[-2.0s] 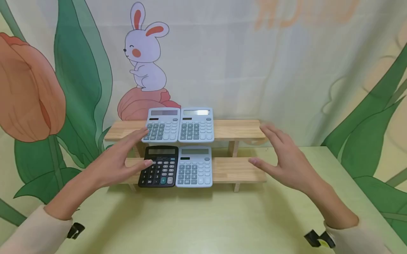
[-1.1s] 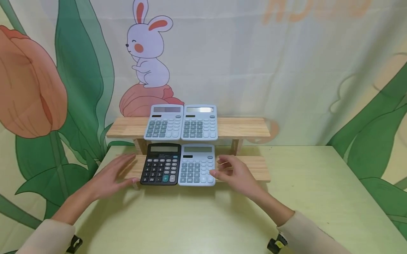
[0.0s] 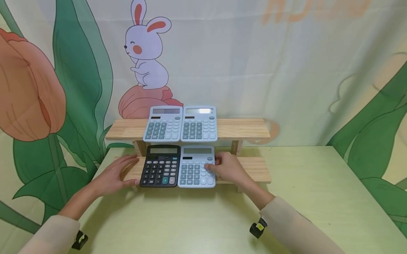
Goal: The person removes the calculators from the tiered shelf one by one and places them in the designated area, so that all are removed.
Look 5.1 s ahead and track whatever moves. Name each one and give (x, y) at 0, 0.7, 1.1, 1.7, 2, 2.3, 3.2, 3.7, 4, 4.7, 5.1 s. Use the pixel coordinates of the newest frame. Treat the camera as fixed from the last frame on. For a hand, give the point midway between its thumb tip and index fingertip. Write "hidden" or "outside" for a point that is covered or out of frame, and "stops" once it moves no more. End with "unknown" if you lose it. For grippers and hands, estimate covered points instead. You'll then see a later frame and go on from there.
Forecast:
light blue calculator: (197, 167) (196, 170) (199, 171) (228, 170) (258, 155) (282, 146) (292, 162) (286, 163) stops
right hand: (209, 163) (207, 162) (209, 162) (236, 158) (264, 146) (286, 139) (295, 154) (291, 156) (289, 157) (285, 152) (257, 153)

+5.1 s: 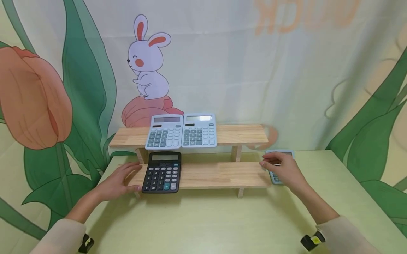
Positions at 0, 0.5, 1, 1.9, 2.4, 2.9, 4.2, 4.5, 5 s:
black calculator: (162, 172) (162, 172) (162, 172) (166, 178) (166, 179) (169, 187) (258, 160) (277, 153) (314, 148)
right hand: (256, 157) (211, 171) (178, 192) (181, 194) (177, 186) (180, 189) (266, 167) (286, 161) (319, 157)

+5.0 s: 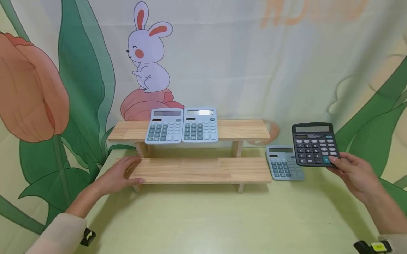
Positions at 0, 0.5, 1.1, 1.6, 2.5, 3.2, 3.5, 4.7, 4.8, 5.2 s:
black calculator: (316, 145) (322, 156) (317, 163) stops
light blue calculator: (200, 124) (200, 124) (200, 124) (200, 124) (200, 124) (200, 124) (200, 124) (206, 133) stops
right hand: (320, 154) (324, 161) (319, 166) (324, 165) (314, 157) (230, 144) (213, 142) (215, 146) (216, 143) (217, 142)

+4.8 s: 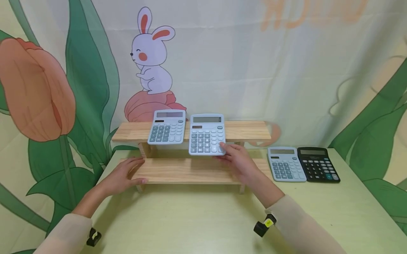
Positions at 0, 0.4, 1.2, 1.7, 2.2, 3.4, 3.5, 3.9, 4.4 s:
light blue calculator: (207, 134) (208, 136) (271, 147) (307, 168) (304, 191) (297, 191) stops
right hand: (217, 143) (218, 143) (278, 154) (310, 173) (311, 189) (305, 192) (306, 189) (281, 171) (226, 160)

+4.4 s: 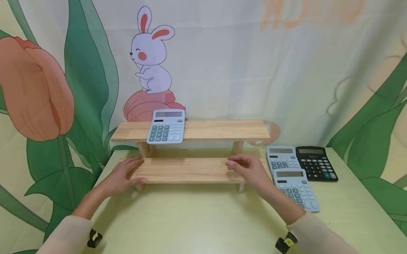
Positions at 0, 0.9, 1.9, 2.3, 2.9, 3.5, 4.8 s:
light blue calculator: (167, 126) (167, 126) (168, 131) (171, 136) (172, 137) (175, 141) (290, 152)
right hand: (226, 159) (185, 143) (180, 145) (184, 151) (181, 139) (186, 143) (294, 154)

